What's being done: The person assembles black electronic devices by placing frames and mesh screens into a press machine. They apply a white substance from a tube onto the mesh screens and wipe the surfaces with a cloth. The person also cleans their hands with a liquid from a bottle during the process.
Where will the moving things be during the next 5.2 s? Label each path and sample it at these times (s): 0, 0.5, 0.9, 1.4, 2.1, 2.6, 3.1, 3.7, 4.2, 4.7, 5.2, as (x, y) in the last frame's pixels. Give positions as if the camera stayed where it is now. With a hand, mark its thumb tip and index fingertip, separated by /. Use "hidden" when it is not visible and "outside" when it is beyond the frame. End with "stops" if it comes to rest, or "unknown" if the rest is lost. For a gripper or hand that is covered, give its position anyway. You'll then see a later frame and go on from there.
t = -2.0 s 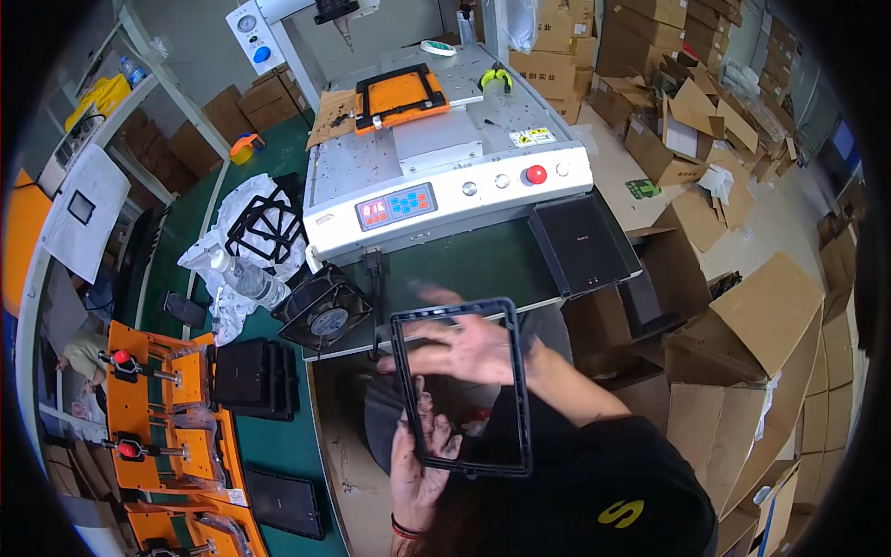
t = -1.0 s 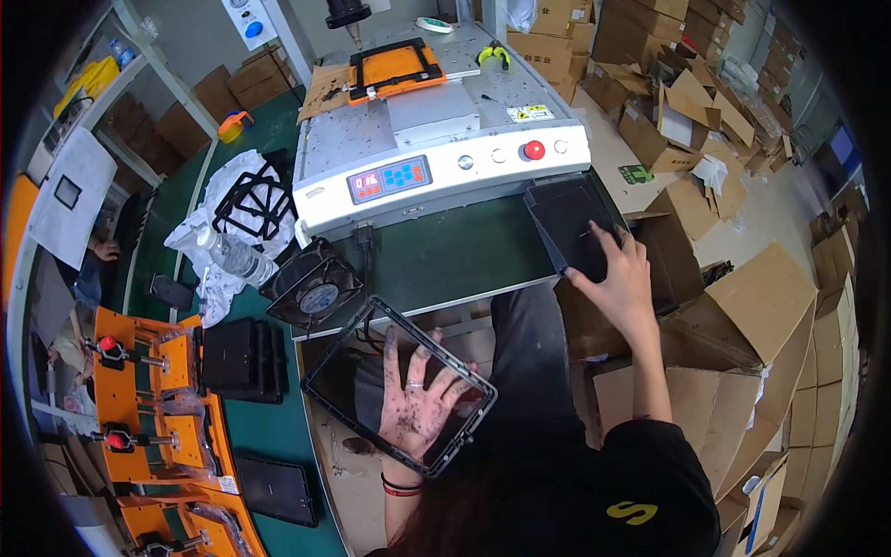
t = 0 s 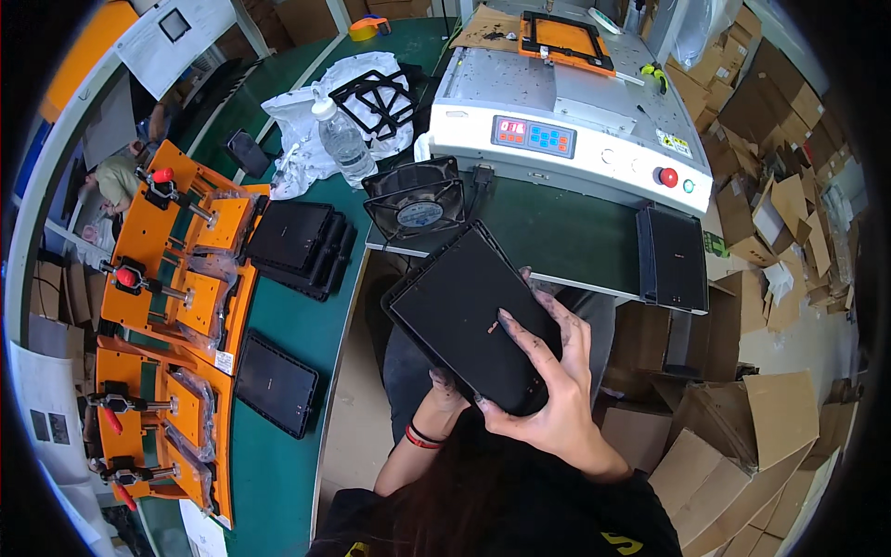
black rectangular plastic frame: (471, 320) (472, 322) (468, 321) (354, 384) (222, 429) (251, 396) (270, 389) stops
flat black panel: (475, 320) (473, 321) (466, 323) (338, 397) (214, 439) (246, 401) (270, 389) stops
toggle clamp lever with red handle: (121, 493) (121, 493) (121, 493) (121, 493) (121, 493) (117, 505) (86, 464) stops
right hand: (489, 401)/(509, 318) (494, 378)/(510, 312) (510, 338)/(507, 297) (387, 386)/(366, 343) (275, 474)/(240, 467) (286, 430)/(258, 416) (224, 499)/(212, 491) (225, 502)/(216, 495) (201, 498)/(207, 494) (201, 493)/(209, 491) (208, 485)/(218, 491)

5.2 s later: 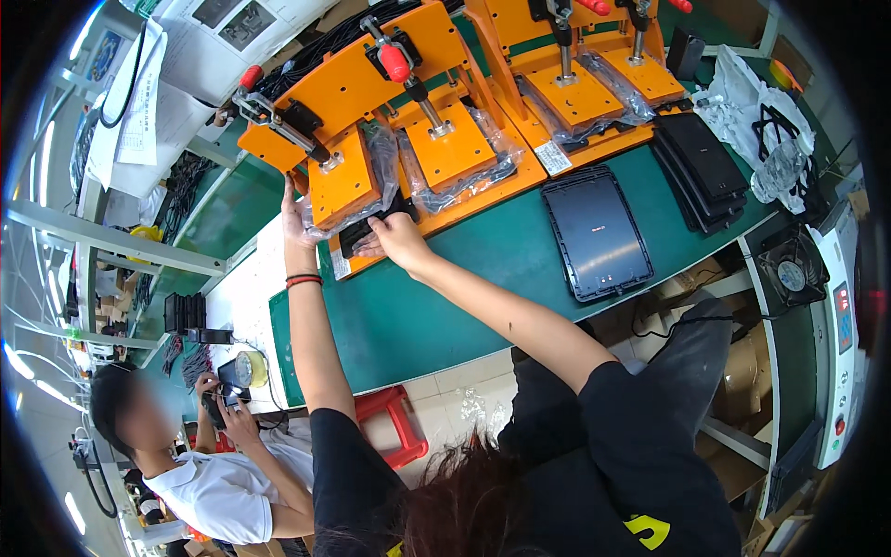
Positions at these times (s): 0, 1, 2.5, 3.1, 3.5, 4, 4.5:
black framed panel with mesh face: (370, 223) (480, 302) (613, 212) (615, 215) (601, 222) stops
left hand: (288, 178)/(329, 169) (200, 165)/(215, 157) (427, 125)/(413, 78) (518, 98)/(572, 102) (554, 142)/(568, 117) (528, 120)/(556, 115) (543, 128)/(565, 127)
right hand: (367, 220)/(370, 236) (516, 352)/(518, 368) (644, 297)/(649, 302) (647, 282)/(659, 242) (617, 297)/(619, 258) (607, 311)/(626, 280) (604, 307)/(640, 269)

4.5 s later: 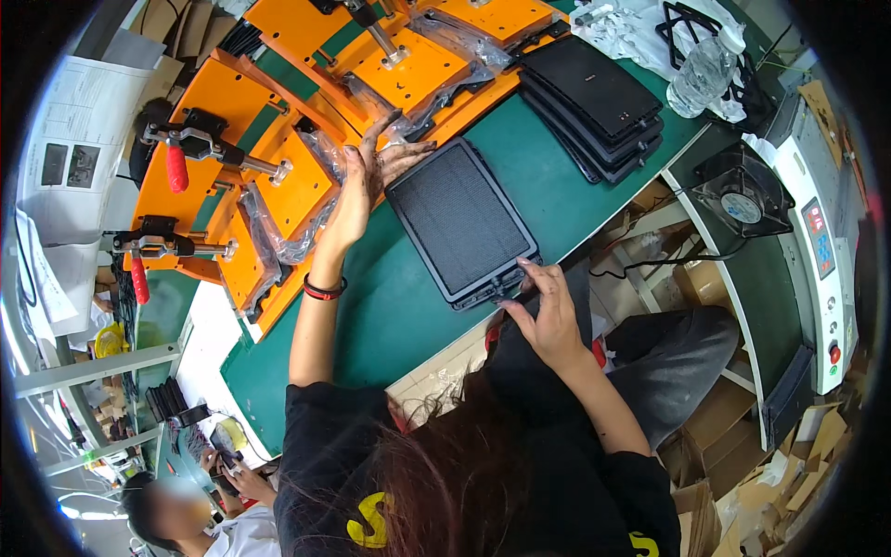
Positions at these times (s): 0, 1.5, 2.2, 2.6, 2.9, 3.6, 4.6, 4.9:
black framed panel with mesh face: (461, 219) (761, 342) outside outside outside outside outside outside
left hand: (349, 149)/(398, 118) (802, 292)/(790, 245) (736, 550)/outside outside outside outside outside outside
right hand: (501, 304)/(524, 258) (690, 403)/(770, 385) outside outside outside outside outside outside

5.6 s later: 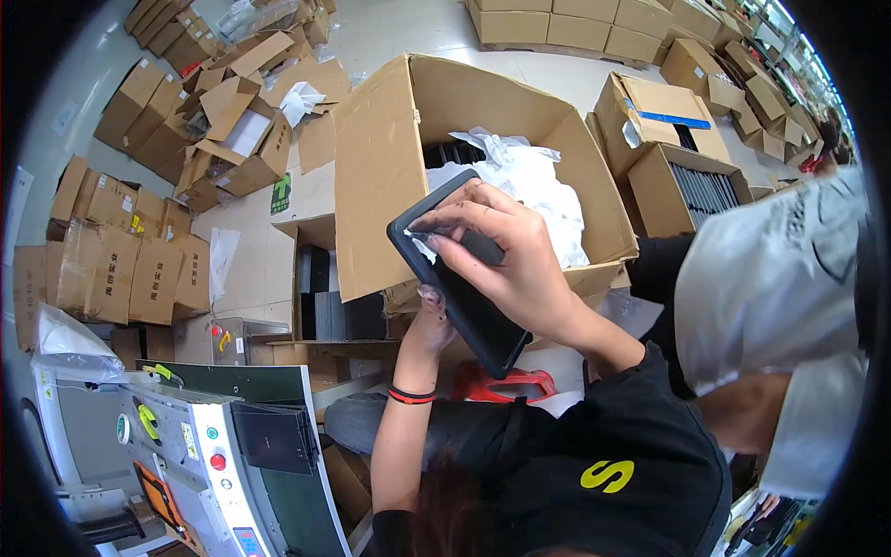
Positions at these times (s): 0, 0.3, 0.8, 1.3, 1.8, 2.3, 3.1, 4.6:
black framed panel with mesh face: (465, 276) (467, 280) (458, 272) (455, 275) (455, 275) (454, 277) (459, 275) (405, 460)
small white tissue scrap: (423, 246) (430, 244) (481, 230) (508, 226) (504, 208) (515, 194) (553, 189) (569, 374)
left hand: (418, 292)/(459, 242) (417, 295)/(462, 247) (395, 280)/(452, 230) (387, 267)/(455, 219) (388, 258)/(470, 215) (406, 249)/(479, 210) (380, 267)/(453, 215) (369, 433)/(456, 403)
right hand: (446, 245)/(431, 223) (454, 244)/(438, 225) (489, 225)/(462, 212) (536, 210)/(518, 198) (529, 208)/(518, 158) (530, 197)/(512, 172) (560, 183)/(545, 164) (583, 382)/(568, 341)

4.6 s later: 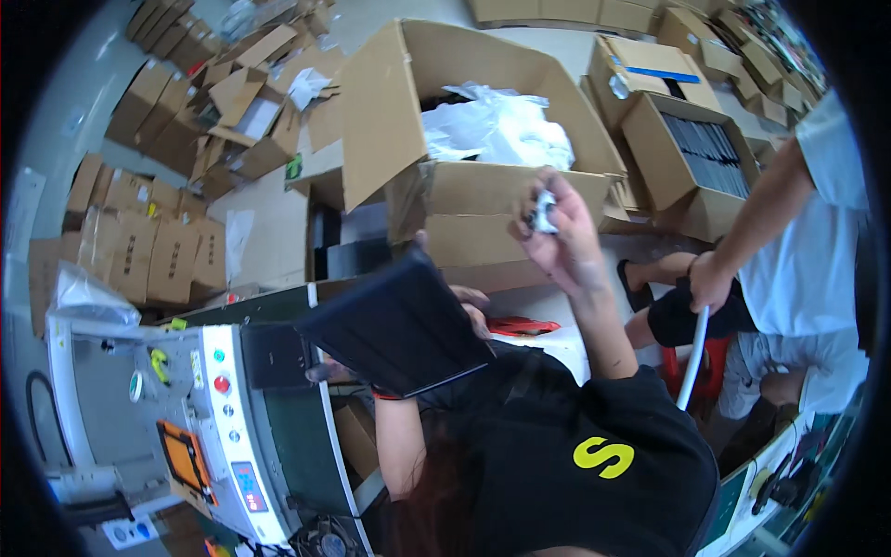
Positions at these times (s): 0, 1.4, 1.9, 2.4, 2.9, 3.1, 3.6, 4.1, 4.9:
black framed panel with mesh face: (395, 327) (415, 277) (436, 279) (452, 275) (465, 256) (420, 262) (393, 287) (402, 286) (402, 285)
small white tissue scrap: (543, 212) (472, 193) (469, 193) (470, 191) (481, 196) (491, 194) (434, 287) (395, 312) (400, 325)
left hand: (362, 300)/(444, 263) (398, 321)/(440, 249) (437, 382)/(435, 284) (469, 387)/(449, 267) (494, 359)/(415, 202) (416, 386)/(396, 234) (347, 352)/(405, 248) (351, 349)/(407, 257) (343, 313)/(399, 246)
right hand: (556, 214)/(538, 183) (491, 199)/(484, 157) (471, 203)/(475, 179) (461, 200)/(471, 175) (460, 202)/(461, 179) (476, 202)/(479, 174) (450, 294)/(432, 275) (416, 316)/(402, 297) (424, 322)/(409, 310)

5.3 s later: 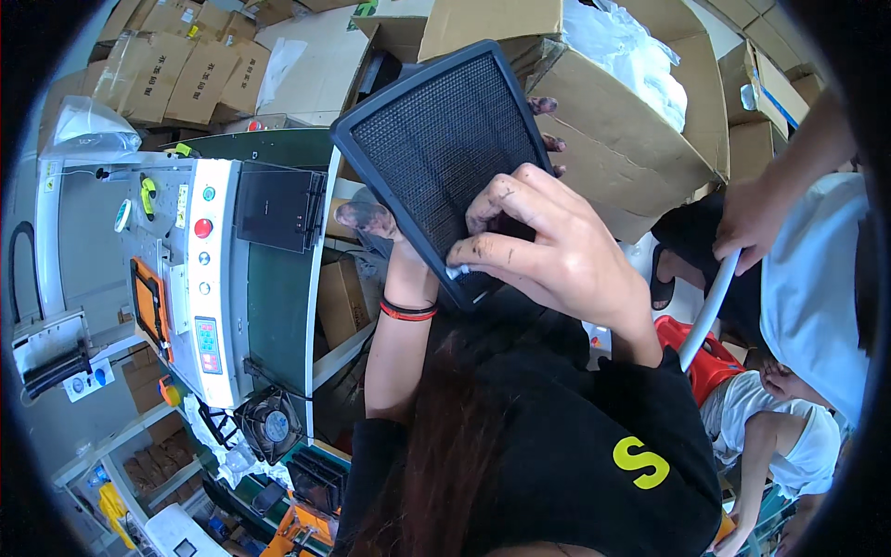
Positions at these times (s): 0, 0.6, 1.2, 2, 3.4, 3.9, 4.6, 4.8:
black framed panel with mesh face: (445, 170) (386, 179) (348, 227) (358, 488) (420, 541) (411, 520) (412, 498) (412, 498)
small white tissue scrap: (457, 270) (581, 154) hidden hidden hidden hidden hidden hidden
left hand: (391, 163)/(477, 119) (349, 174)/(418, 109) (265, 233)/(327, 144) outside/(298, 497) outside outside outside outside
right hand: (489, 267)/(478, 249) (592, 155)/(588, 132) (644, 32)/(648, 14) (242, 368)/(228, 368) (357, 515)/(355, 514) (367, 525)/(344, 516) (361, 518)/(348, 512) (315, 502)/(334, 526)

